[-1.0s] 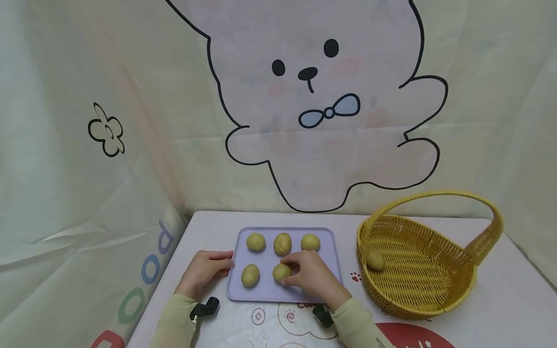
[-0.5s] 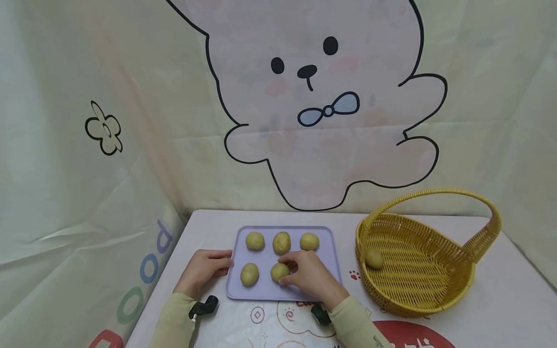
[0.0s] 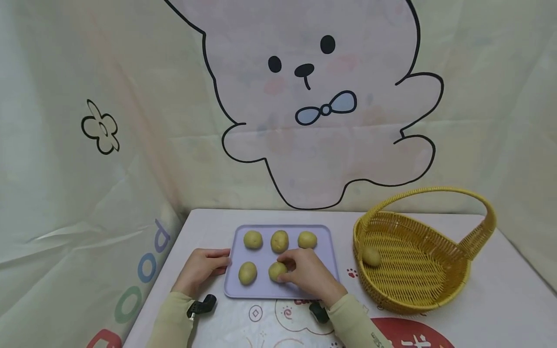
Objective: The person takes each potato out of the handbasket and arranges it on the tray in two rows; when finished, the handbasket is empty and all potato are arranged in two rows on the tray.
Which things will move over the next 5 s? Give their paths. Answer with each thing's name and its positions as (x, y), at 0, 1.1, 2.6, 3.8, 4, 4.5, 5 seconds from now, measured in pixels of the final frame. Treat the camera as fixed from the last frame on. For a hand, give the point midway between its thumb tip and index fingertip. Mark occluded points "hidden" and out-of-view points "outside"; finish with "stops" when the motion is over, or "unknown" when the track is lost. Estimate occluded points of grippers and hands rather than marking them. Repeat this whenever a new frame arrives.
small yellow potato: (371, 256) (371, 256) (371, 256) (383, 250) (387, 257) (368, 275) (315, 272)
right hand: (281, 274) (284, 270) (379, 254) (385, 254) (390, 259) (370, 279) (318, 275)

